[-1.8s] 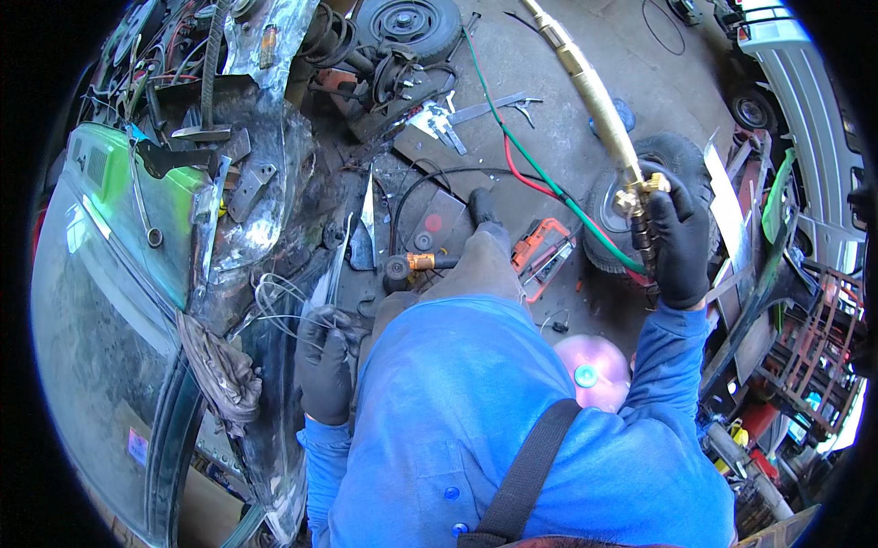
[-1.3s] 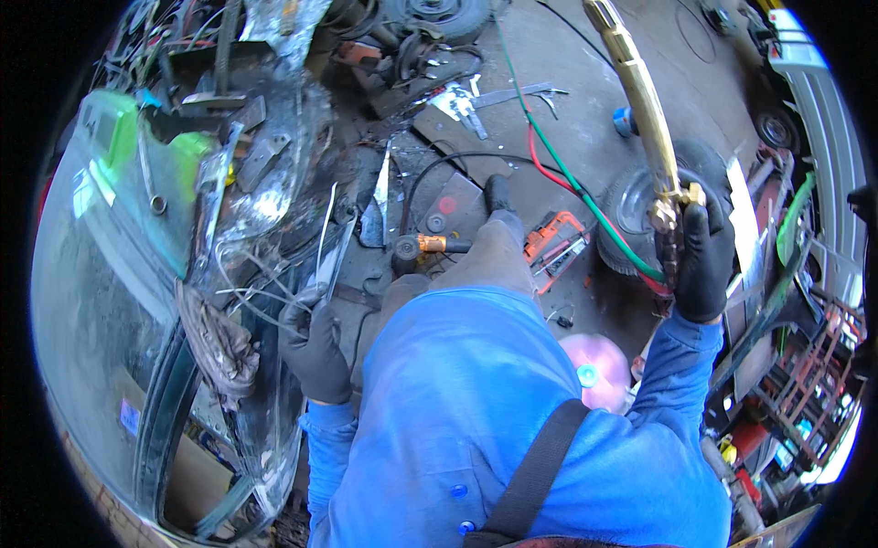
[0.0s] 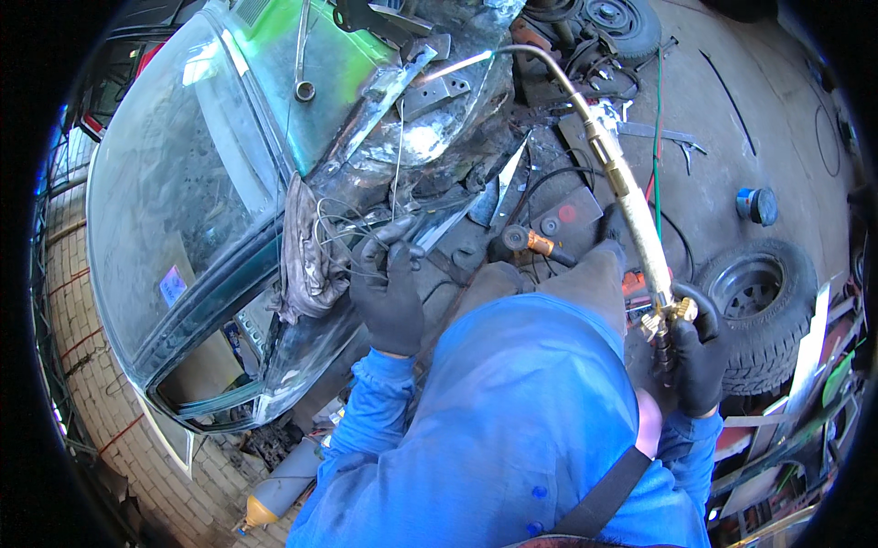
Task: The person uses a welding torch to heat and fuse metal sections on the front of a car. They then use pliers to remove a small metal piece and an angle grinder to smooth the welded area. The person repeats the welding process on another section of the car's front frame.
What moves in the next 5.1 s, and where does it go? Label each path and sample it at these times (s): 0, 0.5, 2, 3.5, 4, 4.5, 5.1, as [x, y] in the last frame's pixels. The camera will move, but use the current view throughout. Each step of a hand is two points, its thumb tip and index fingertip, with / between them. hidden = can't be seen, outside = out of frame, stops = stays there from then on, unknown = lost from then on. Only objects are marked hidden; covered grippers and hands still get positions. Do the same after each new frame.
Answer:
brass gas welding torch: [630, 199] [593, 212] [547, 168] stops
looped metal filler wire: [354, 229] [355, 197] [349, 162] [355, 145] [354, 144] [352, 146] [347, 148]
left hand: [402, 248]/[398, 232] [381, 237]/[380, 218] [380, 212]/[380, 192] stops
right hand: [678, 326]/[676, 289] [648, 331]/[648, 294] [623, 301]/[622, 259] stops

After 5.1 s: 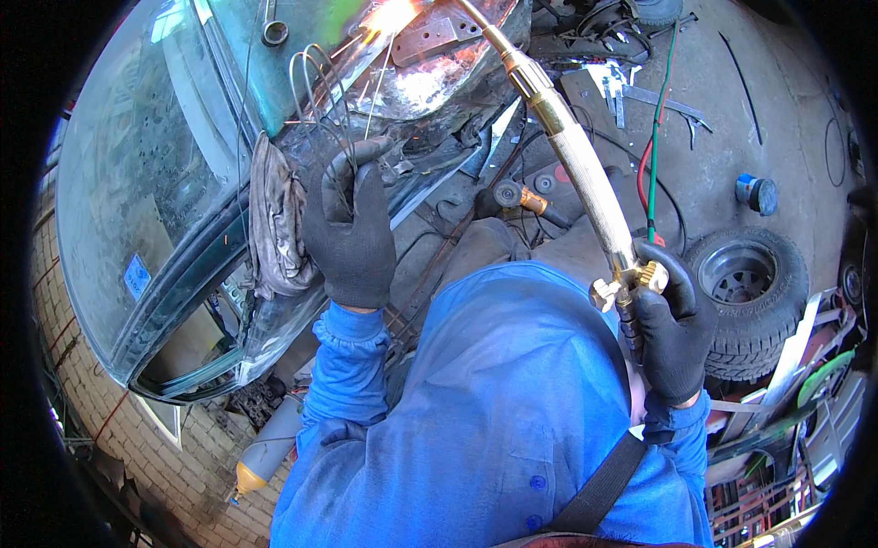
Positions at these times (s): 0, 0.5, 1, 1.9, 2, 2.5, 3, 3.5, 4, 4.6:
looped metal filler wire: [327, 100] [326, 97] [325, 95] [319, 101] [319, 96] [317, 93] stops

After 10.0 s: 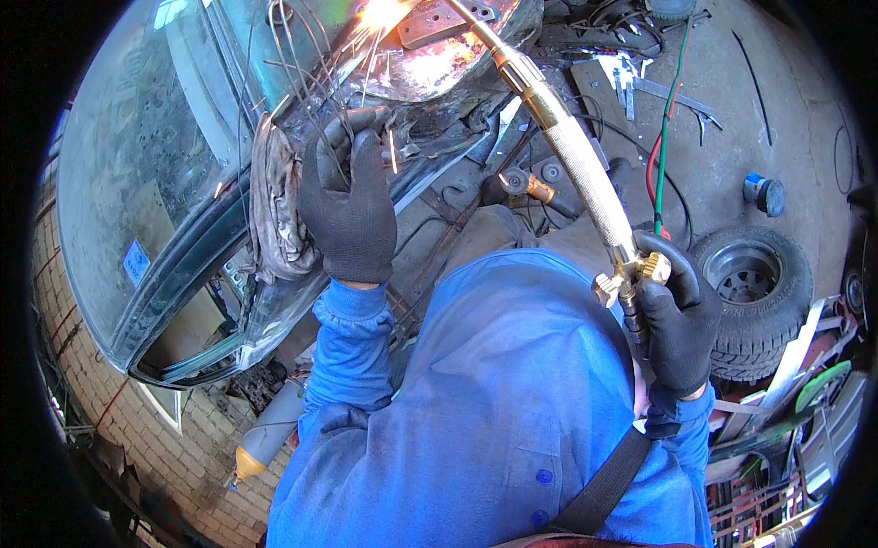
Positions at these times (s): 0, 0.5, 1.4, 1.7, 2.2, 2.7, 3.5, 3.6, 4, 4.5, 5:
brass gas welding torch: [565, 129] [566, 129] [567, 131] [566, 131] [565, 131] [563, 131] [562, 133] [562, 134] [641, 193] [766, 138] [648, 116]
looped metal filler wire: [309, 64] [310, 63] [314, 63] [314, 64] [315, 62] [313, 64] [306, 85] [307, 85] [402, 179] [377, 171] [347, 99]
left hand: [368, 137]/[370, 117] [368, 139]/[367, 117] [368, 138]/[367, 116] [369, 136]/[368, 114] [366, 137]/[366, 115] [367, 137]/[366, 115] [369, 150]/[364, 127] [368, 153]/[365, 129] [439, 232]/[443, 206] [424, 208]/[420, 178] [392, 158]/[393, 136]
right hand: [643, 290]/[642, 241] [644, 290]/[642, 242] [646, 291]/[644, 243] [646, 291]/[645, 244] [646, 283]/[647, 243] [644, 291]/[643, 244] [644, 290]/[641, 244] [645, 296]/[640, 250] [697, 338]/[698, 297] [782, 301]/[786, 268] [706, 303]/[713, 256]

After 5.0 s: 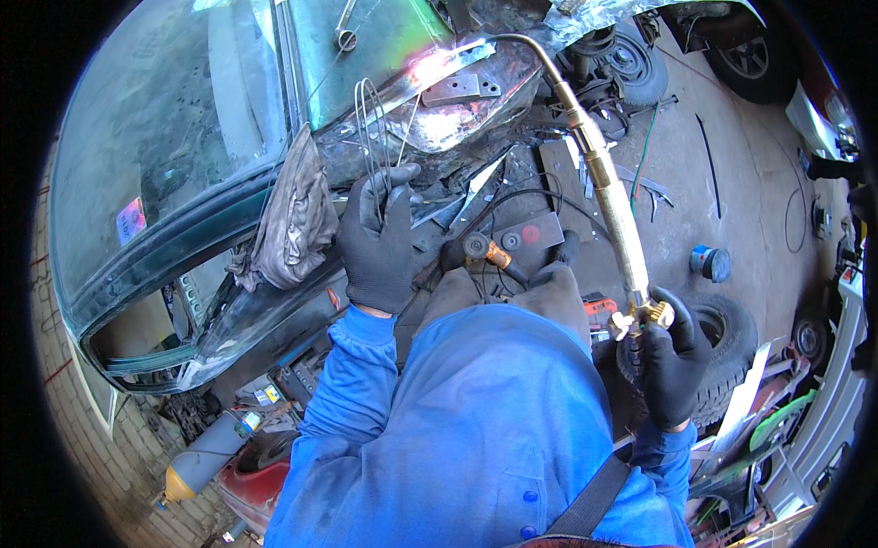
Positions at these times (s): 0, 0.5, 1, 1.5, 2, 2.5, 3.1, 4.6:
brass gas welding torch: [608, 185] [558, 188] [557, 181] [558, 181] [558, 181] [558, 182] [552, 190] [577, 175]
looped metal filler wire: [376, 134] [378, 116] [375, 115] [373, 110] [372, 109] [373, 108] [371, 108] [378, 82]
left hand: [401, 194]/[405, 175] [404, 182]/[406, 165] [405, 171]/[406, 153] [404, 166]/[406, 150] [404, 166]/[405, 150] [405, 166]/[406, 150] [405, 175]/[407, 159] [408, 143]/[407, 120]
right hand: [652, 330]/[656, 293] [620, 326]/[622, 286] [619, 318]/[621, 279] [618, 317]/[623, 279] [618, 317]/[622, 276] [619, 319]/[622, 277] [615, 321]/[617, 282] [645, 310]/[641, 272]

